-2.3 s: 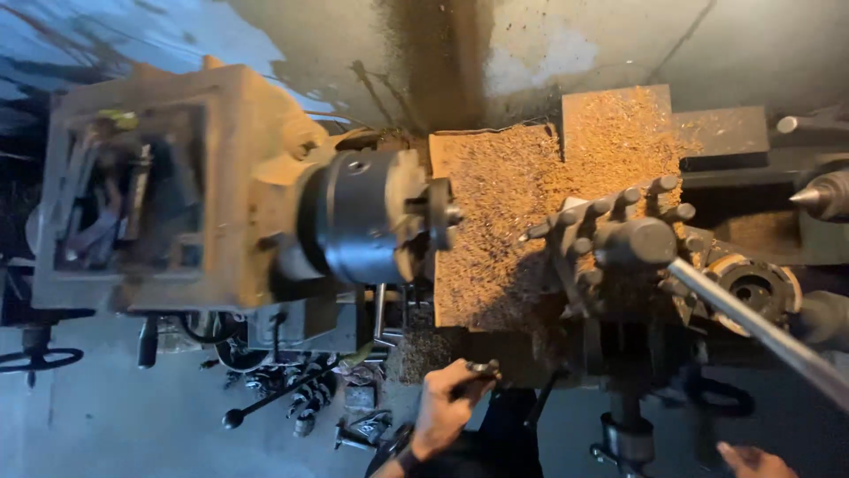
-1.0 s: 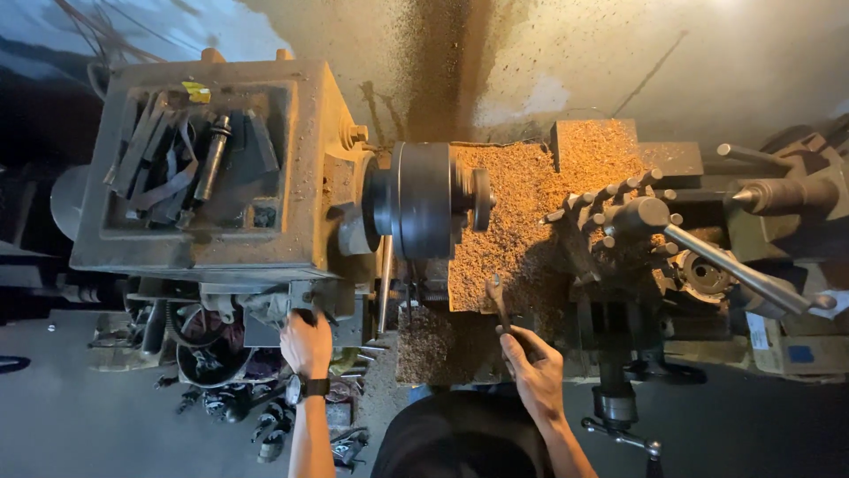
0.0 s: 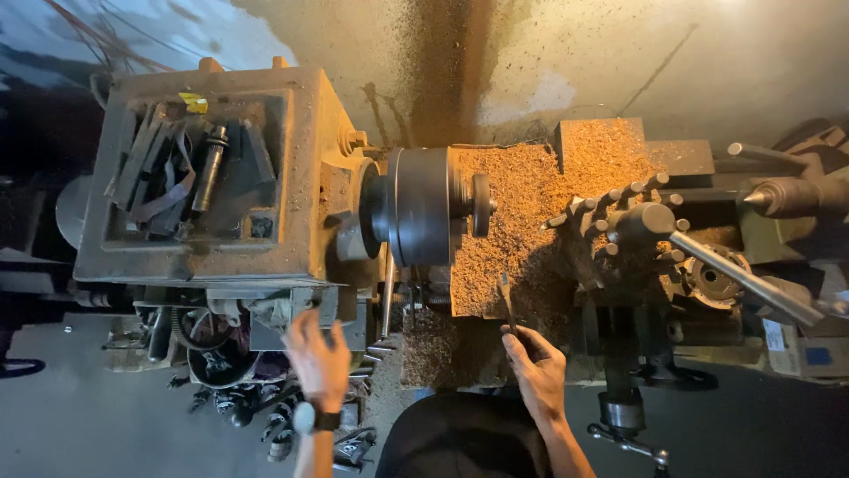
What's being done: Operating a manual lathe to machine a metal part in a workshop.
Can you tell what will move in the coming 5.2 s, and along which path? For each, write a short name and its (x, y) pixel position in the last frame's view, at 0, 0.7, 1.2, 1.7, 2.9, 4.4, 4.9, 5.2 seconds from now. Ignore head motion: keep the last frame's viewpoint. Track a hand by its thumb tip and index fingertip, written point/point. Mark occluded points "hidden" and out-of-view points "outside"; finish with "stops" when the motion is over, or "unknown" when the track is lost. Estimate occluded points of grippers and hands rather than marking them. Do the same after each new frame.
small steel wrench: (508, 305) (514, 305) (514, 304) (515, 303) (521, 306) (421, 301) hidden hidden
left hand: (338, 326)/(321, 314) (478, 342)/(473, 311) (477, 342)/(472, 313) (476, 342)/(470, 314) (390, 158)/(382, 169) (426, 307)/(424, 303) (429, 326)/(419, 316) (419, 356)/(404, 336)
right hand: (507, 338)/(503, 328) (513, 339)/(509, 330) (514, 338)/(510, 329) (513, 336)/(510, 328) (522, 338)/(518, 332) (468, 393)/(472, 369) (677, 411)/(683, 390) (707, 334)/(715, 319)

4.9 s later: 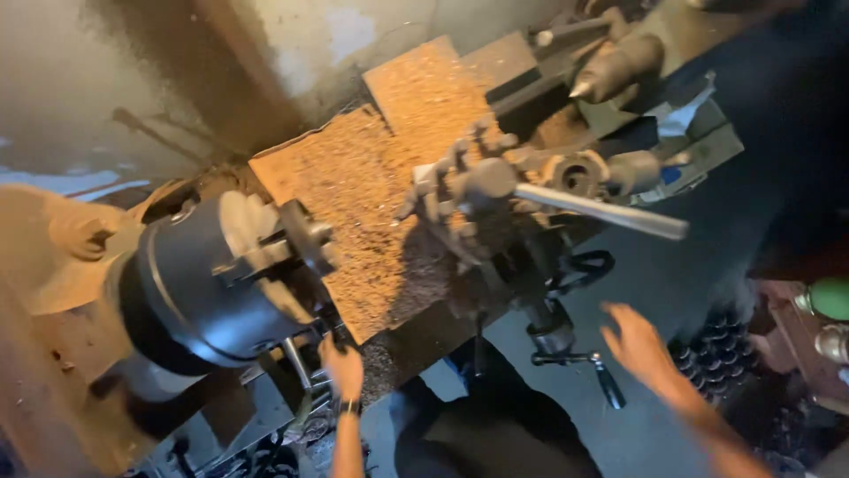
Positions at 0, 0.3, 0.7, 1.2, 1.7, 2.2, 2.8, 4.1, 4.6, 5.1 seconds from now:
hollow metal cylinder: hidden (626, 221) (589, 266) (374, 161) (325, 148) (324, 134) (390, 341) (400, 381) stops
round dark lathe chuck: (219, 281) (219, 281) (219, 281) (224, 265) (221, 258) (223, 257) (222, 265) stops
metal disc workpiece: (308, 238) (308, 238) (308, 238) (307, 225) (298, 213) (301, 217) (305, 225) stops
small black switch lever: (170, 455) (170, 455) (170, 455) (170, 455) (170, 455) (170, 455) (170, 455) (177, 428) (178, 423) (170, 447)
left hand: (349, 341)/(336, 334) (340, 400)/(315, 386) (327, 330)/(301, 305) (328, 255)/(292, 205) (305, 235)/(292, 204) (308, 237)/(294, 207) (238, 381)/(203, 388) (177, 408)/(169, 426) (200, 431)/(169, 419) (288, 406)/(276, 388)
right hand: (603, 331)/(603, 308) (610, 243)/(613, 224) (597, 285)/(600, 266) (357, 188)/(364, 132) (301, 147)/(325, 119) (302, 138)/(318, 109) (369, 334)/(370, 312) (374, 378)/(378, 361) (372, 379)/(375, 361) (377, 374)/(381, 359)

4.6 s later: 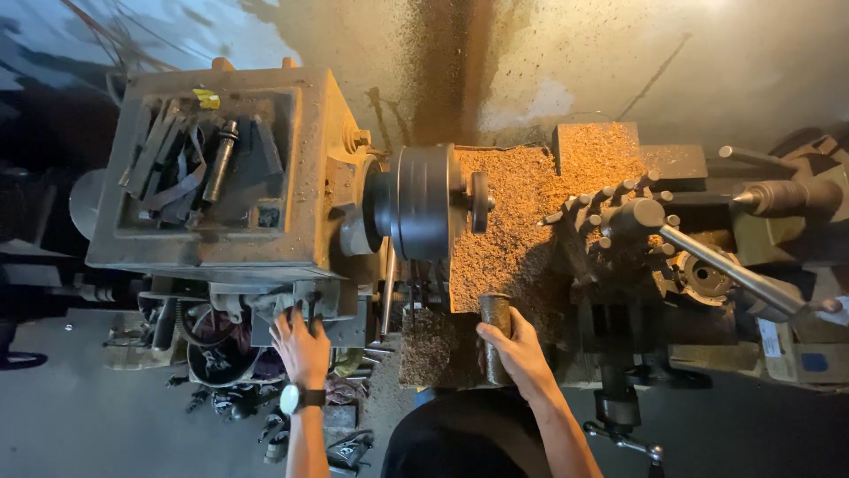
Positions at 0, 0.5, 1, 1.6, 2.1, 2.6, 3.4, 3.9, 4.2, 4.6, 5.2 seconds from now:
hollow metal cylinder: (496, 339) (498, 340) (497, 339) (497, 338) (510, 320) (524, 332) (403, 146) (442, 179) (481, 295) (484, 331) (490, 338)
round dark lathe chuck: (423, 203) (423, 203) (423, 203) (423, 203) (419, 201) (416, 205) (445, 230) (439, 221) (414, 207) stops
left hand: (317, 329)/(302, 309) (417, 315)/(412, 300) (426, 316)/(420, 301) (422, 303)/(415, 290) (459, 250)/(431, 195) (456, 178)/(442, 135) (395, 256)/(426, 240) (396, 256)/(423, 240) (366, 303)/(369, 308) (317, 329)/(309, 338) (312, 330)/(294, 314)
right hand: (480, 325)/(483, 318) (482, 327)/(485, 321) (482, 327)/(484, 319) (481, 326)/(485, 318) (496, 309)/(501, 303) (496, 330)/(508, 322) (377, 162)/(388, 149) (405, 196)/(413, 179) (453, 302)/(463, 294) (459, 333)/(467, 330) (465, 337)/(474, 335)

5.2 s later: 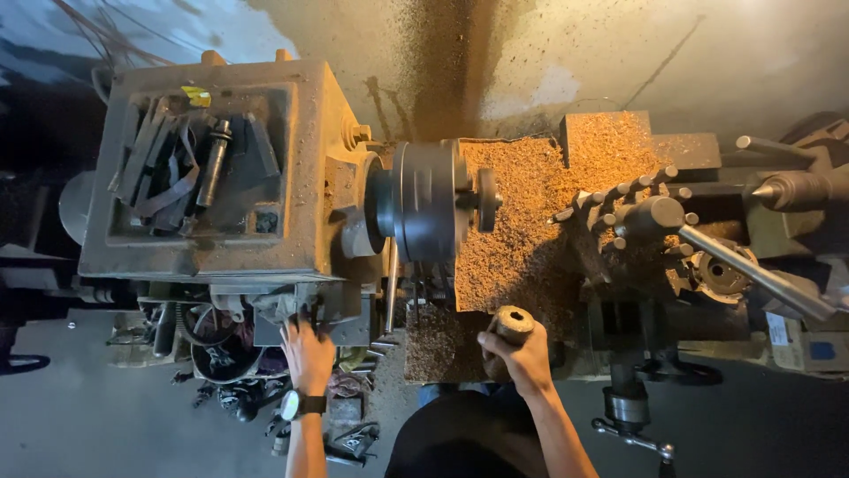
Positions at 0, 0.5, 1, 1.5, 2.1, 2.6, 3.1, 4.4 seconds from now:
hollow metal cylinder: (507, 339) (507, 341) (509, 339) (528, 310) (542, 304) (461, 160) (446, 160) (489, 344)
round dark lathe chuck: (426, 202) (426, 202) (426, 202) (421, 208) (429, 209) (461, 222) (463, 221) (414, 206)
left hand: (322, 328)/(303, 311) (336, 320)/(317, 304) (423, 281)/(401, 255) (453, 218)/(438, 178) (410, 277)/(432, 279) (398, 255)/(419, 240) (401, 253)/(425, 235) (331, 326)/(311, 328)
right hand: (481, 337)/(490, 334) (482, 339)/(492, 336) (483, 339)/(491, 335) (495, 310)/(509, 302) (506, 308)/(521, 301) (436, 166)/(445, 156) (427, 170)/(434, 157) (462, 349)/(472, 345)

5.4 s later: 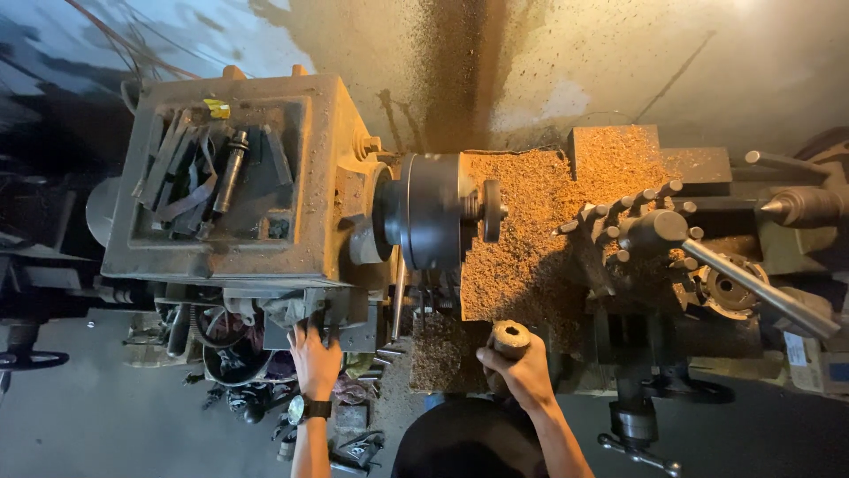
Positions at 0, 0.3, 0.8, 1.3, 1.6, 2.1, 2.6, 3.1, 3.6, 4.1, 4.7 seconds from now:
hollow metal cylinder: (505, 352) (507, 350) (509, 330) (424, 152) (407, 139) (469, 253) (489, 347) (493, 360) (494, 363) (496, 363) (495, 354)
round dark lathe chuck: (432, 211) (432, 211) (432, 211) (447, 228) (446, 228) (442, 225) (430, 212) stops
left hand: (332, 336)/(314, 315) (330, 331)/(316, 313) (349, 323)/(343, 310) (408, 252)/(426, 235) (401, 257)/(431, 238) (423, 285)/(439, 268) (324, 330)/(314, 337) (334, 331)/(310, 315) (329, 331)/(310, 319) (332, 328)/(313, 314) (468, 260)/(433, 216)
right hand: (479, 354)/(488, 351) (480, 352)/(489, 350) (479, 332)/(489, 328) (402, 165)/(410, 159) (387, 162)/(392, 141) (439, 264)/(449, 257) (465, 352)/(474, 348) (468, 364)/(476, 358) (469, 366)/(476, 360) (471, 367)/(479, 359) (470, 360)/(478, 353)

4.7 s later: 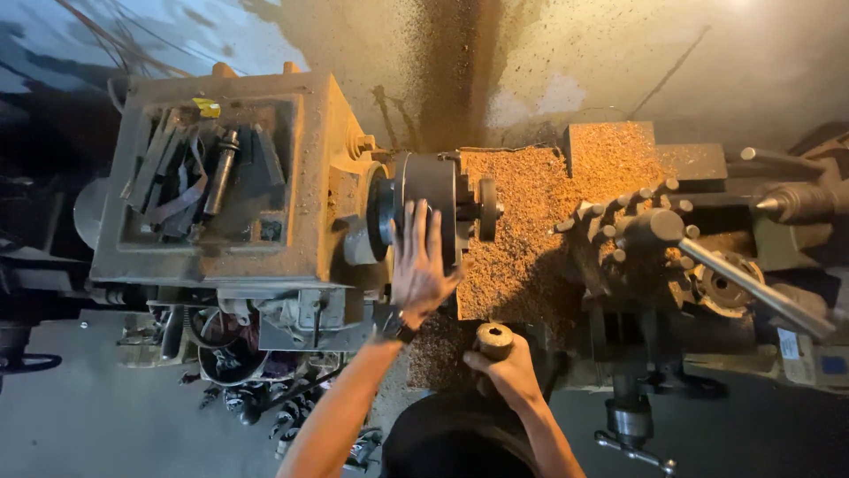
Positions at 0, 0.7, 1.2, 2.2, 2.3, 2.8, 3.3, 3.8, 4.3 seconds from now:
hollow metal cylinder: (492, 353) (521, 267) (397, 141) (467, 319) (469, 340) (470, 382) (476, 386) stops
left hand: (465, 258)/(429, 214) (422, 296)/(431, 287) (401, 268)/(422, 246) (446, 328)/(446, 322) (394, 339)/(414, 340) (319, 337)/(314, 344) (315, 318)/(314, 346) (320, 320)/(304, 331) (331, 332)/(300, 328)
right hand: (466, 359)/(474, 352) (488, 275)/(502, 263) (379, 154)/(386, 146) (440, 330)/(454, 326) (444, 352)/(453, 345) (441, 387)/(453, 383) (449, 389)/(460, 386) stops

